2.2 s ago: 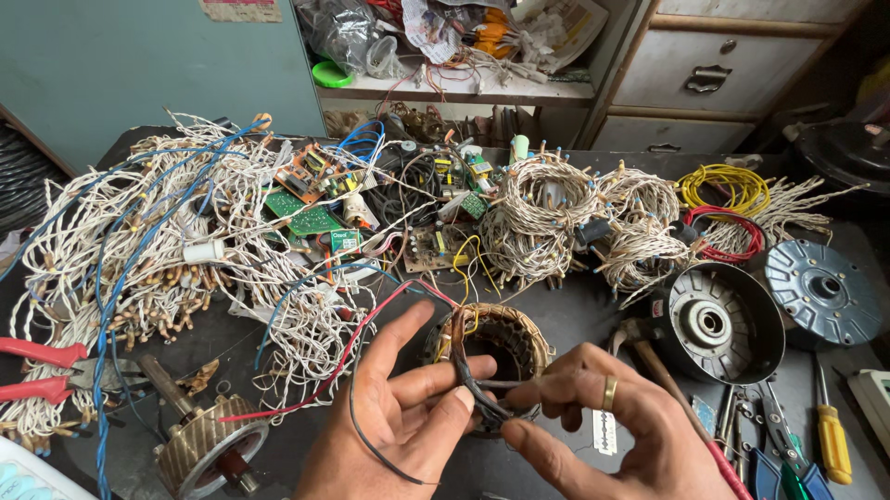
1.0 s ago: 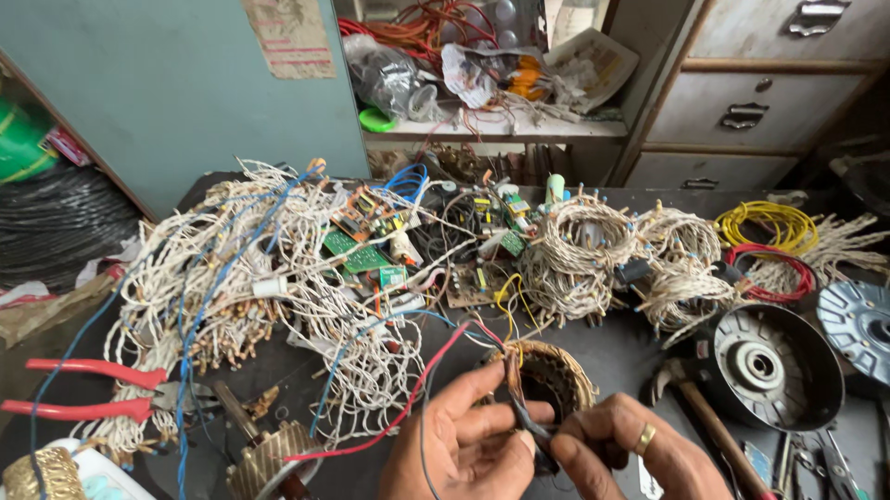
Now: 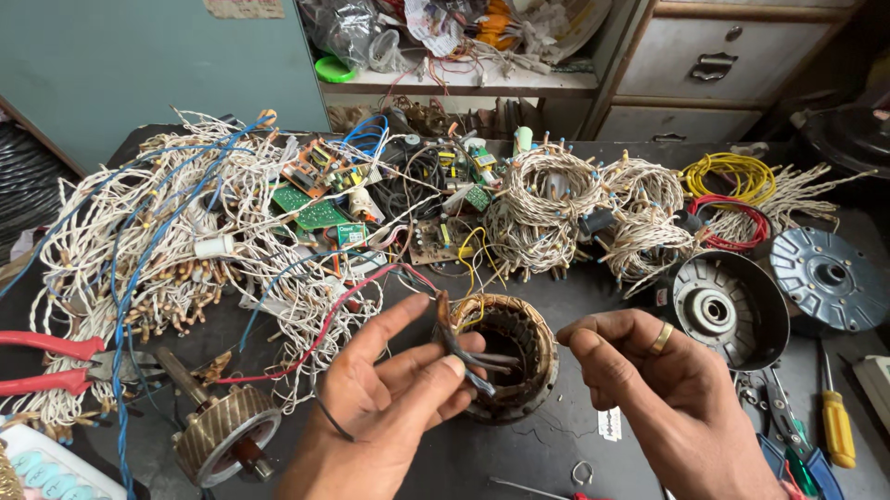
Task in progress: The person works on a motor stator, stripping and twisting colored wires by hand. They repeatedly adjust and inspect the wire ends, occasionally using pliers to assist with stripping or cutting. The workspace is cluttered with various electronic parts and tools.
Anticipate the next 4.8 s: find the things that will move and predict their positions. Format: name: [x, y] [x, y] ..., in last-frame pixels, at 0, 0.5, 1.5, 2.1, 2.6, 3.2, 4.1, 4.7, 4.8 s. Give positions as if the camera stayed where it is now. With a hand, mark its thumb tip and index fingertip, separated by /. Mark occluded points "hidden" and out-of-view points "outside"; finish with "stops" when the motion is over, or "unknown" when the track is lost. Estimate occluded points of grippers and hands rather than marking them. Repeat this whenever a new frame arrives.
bundle of colored stator lead wires: [445, 319] [436, 316] [432, 313] [436, 314] [436, 311] [460, 322] [455, 326] [461, 352] [456, 346]
left hand: [446, 364]/[428, 296] [437, 359]/[417, 302] [421, 364]/[403, 308] [428, 371]/[404, 311] [427, 369]/[404, 310] [457, 375]/[417, 300] [466, 333]/[469, 333] [473, 355]/[473, 360] [465, 353]/[475, 373]
right hand: [587, 346]/[580, 343] [635, 324]/[613, 321] [635, 354]/[624, 358] [557, 464]/[546, 460] [551, 460]/[549, 458] [516, 413]/[518, 369] [493, 422]/[495, 386] [492, 419]/[493, 396] [496, 428]/[495, 407]

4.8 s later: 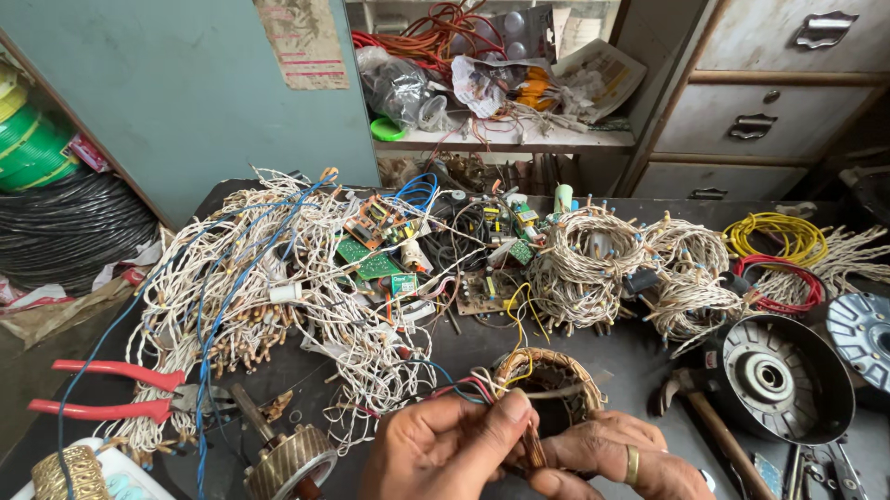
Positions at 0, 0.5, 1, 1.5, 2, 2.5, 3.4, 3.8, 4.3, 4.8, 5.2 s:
bundle of colored stator lead wires: [506, 399] [489, 407] [488, 405] [500, 406] [503, 397] [510, 398] [493, 395] [493, 392] [501, 399] [495, 406] [504, 411]
razor blade: [658, 478] [658, 478] [658, 478] [688, 490] [662, 463] [573, 423] [632, 459] outside stops
left hand: [516, 407]/[525, 427] [495, 414]/[507, 438] [482, 413]/[498, 426] [492, 408]/[523, 437] [505, 394]/[522, 414] [510, 399]/[526, 406] [492, 380]/[509, 414] [491, 378]/[506, 415] [528, 433]/[531, 410] [530, 418]/[523, 427] [541, 428]/[538, 424]
right hand: [546, 484]/[545, 462] [578, 458]/[556, 438] outside outside/[668, 474] [664, 467]/[674, 442] [602, 449]/[598, 426] [634, 466]/[624, 445] [620, 456]/[610, 396] [557, 497]/[551, 461] [548, 493]/[551, 459] [560, 486]/[567, 460]

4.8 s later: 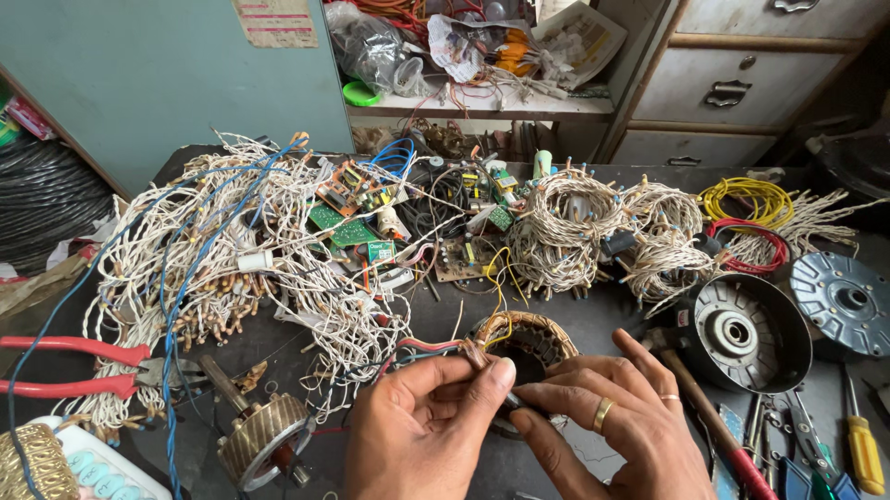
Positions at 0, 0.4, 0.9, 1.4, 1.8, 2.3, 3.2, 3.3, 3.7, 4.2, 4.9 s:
bundle of colored stator lead wires: [473, 353] [482, 357] [479, 343] [470, 335] [465, 336] [463, 335] [465, 334] [467, 334] [474, 336] [483, 346] [477, 353]
razor blade: [632, 443] [632, 443] [632, 443] [635, 436] [633, 444] [640, 441] [564, 373] [550, 371] [515, 386] [528, 387] [515, 394]
left hand: [507, 362]/[501, 372] [518, 371]/[515, 369] [499, 359]/[511, 367] [488, 353]/[486, 343] [479, 351]/[485, 344] [468, 339]/[486, 338] [483, 350]/[477, 336] [484, 351]/[477, 335] [488, 352]/[481, 337] [474, 349]/[505, 329] [478, 351]/[496, 367]
right hand: [524, 433]/[527, 401] [536, 427]/[543, 402] [538, 422]/[528, 386] [637, 450]/[630, 414] [642, 454]/[640, 430] [647, 457]/[631, 426] [590, 398]/[585, 364] [573, 403]/[570, 366] [548, 406]/[549, 385] [562, 397]/[556, 376] [536, 407]/[540, 388]

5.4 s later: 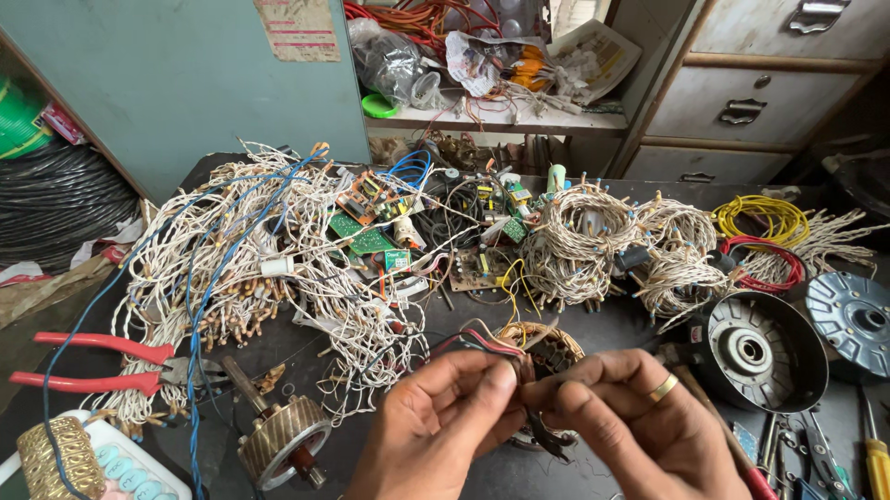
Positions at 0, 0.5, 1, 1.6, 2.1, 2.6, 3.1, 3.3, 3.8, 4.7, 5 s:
bundle of colored stator lead wires: [517, 357] [514, 366] [530, 373] [532, 388] [534, 394] [536, 398] [535, 396] [536, 397] [535, 394] [526, 375] [531, 379]
razor blade: [551, 392] [581, 369] [560, 378] [558, 384] [557, 384] [558, 386] [557, 385] [558, 386] [559, 392] [550, 395] [558, 382]
left hand: [500, 378]/[514, 360] [511, 387]/[519, 356] [532, 395]/[536, 373] [540, 406]/[541, 380] [539, 413]/[543, 378] [540, 413]/[539, 391] [536, 412]/[537, 392] [536, 413]/[538, 390] [538, 410]/[539, 381] [523, 393]/[525, 375] [527, 397]/[526, 376]
right hand: [585, 407]/[578, 382] [608, 390]/[591, 371] [577, 398]/[579, 370] [576, 404]/[581, 379] [571, 404]/[573, 376] [574, 408]/[574, 379] [575, 407]/[575, 382] [578, 404]/[576, 382] [581, 412]/[577, 383] [575, 419]/[575, 392] [579, 399]/[579, 373]

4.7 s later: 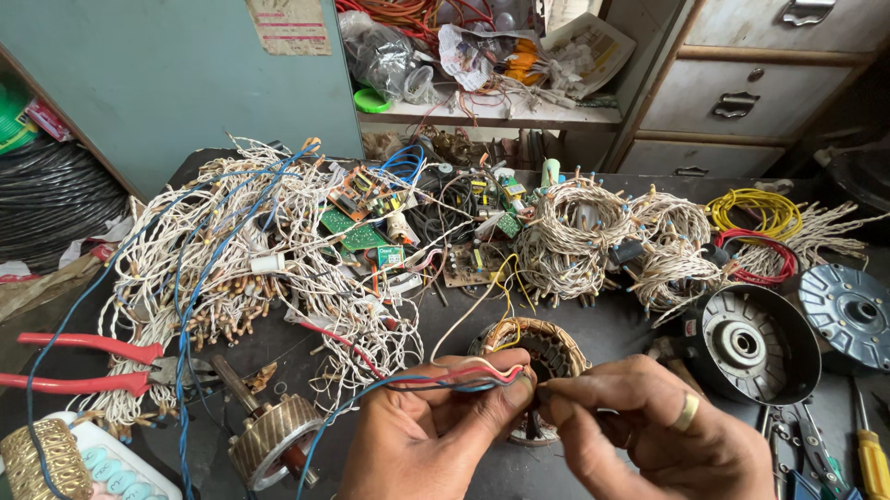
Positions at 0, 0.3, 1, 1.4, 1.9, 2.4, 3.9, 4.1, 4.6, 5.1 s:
bundle of colored stator lead wires: [517, 372] [522, 377] [530, 394] [530, 395] [533, 399] [531, 395] [524, 378] [523, 374] [535, 402] [533, 381]
razor blade: [542, 393] [550, 380] [551, 380] [552, 382] [552, 387] [551, 390] [637, 462] [637, 462] hidden hidden
left hand: [515, 391]/[517, 372] [519, 394]/[518, 374] [528, 406]/[521, 389] [527, 405]/[522, 389] [527, 411]/[524, 390] [527, 413]/[527, 382] [526, 399]/[529, 363] [522, 391]/[527, 372] [542, 416]/[545, 384] [529, 387]/[536, 379]
right hand: [567, 416]/[566, 389] [571, 396]/[570, 370] [566, 399]/[565, 373] [570, 403]/[566, 376] [566, 407]/[566, 382] [574, 415]/[569, 387] [554, 417]/[556, 385] [553, 415]/[557, 385] [562, 404]/[568, 385] [570, 399]/[563, 379]

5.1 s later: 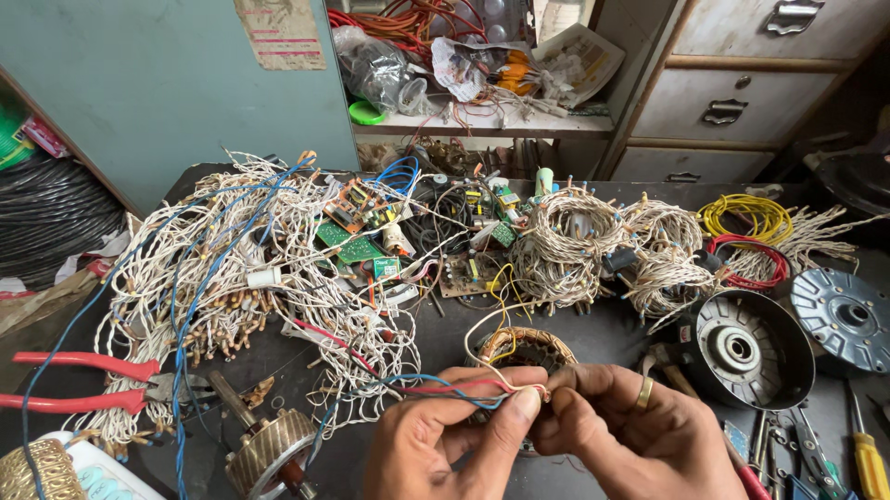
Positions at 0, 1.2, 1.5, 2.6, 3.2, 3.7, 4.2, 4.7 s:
bundle of colored stator lead wires: [531, 389] [538, 391] [524, 380] [527, 381] [499, 361] [504, 364] [494, 362] [492, 363]
left hand: [527, 395]/[533, 386] [538, 401]/[544, 386] [518, 393]/[522, 364] [522, 396]/[530, 366] [498, 380]/[500, 352] [503, 372]/[505, 355] [496, 365]/[498, 352] [491, 365]/[496, 353]
right hand: [568, 406]/[561, 386] [567, 402]/[560, 387] [568, 402]/[554, 388] [572, 398]/[554, 390] [655, 493]/[656, 446] [658, 486]/[662, 473] [649, 491]/[655, 483] [638, 490]/[641, 462]

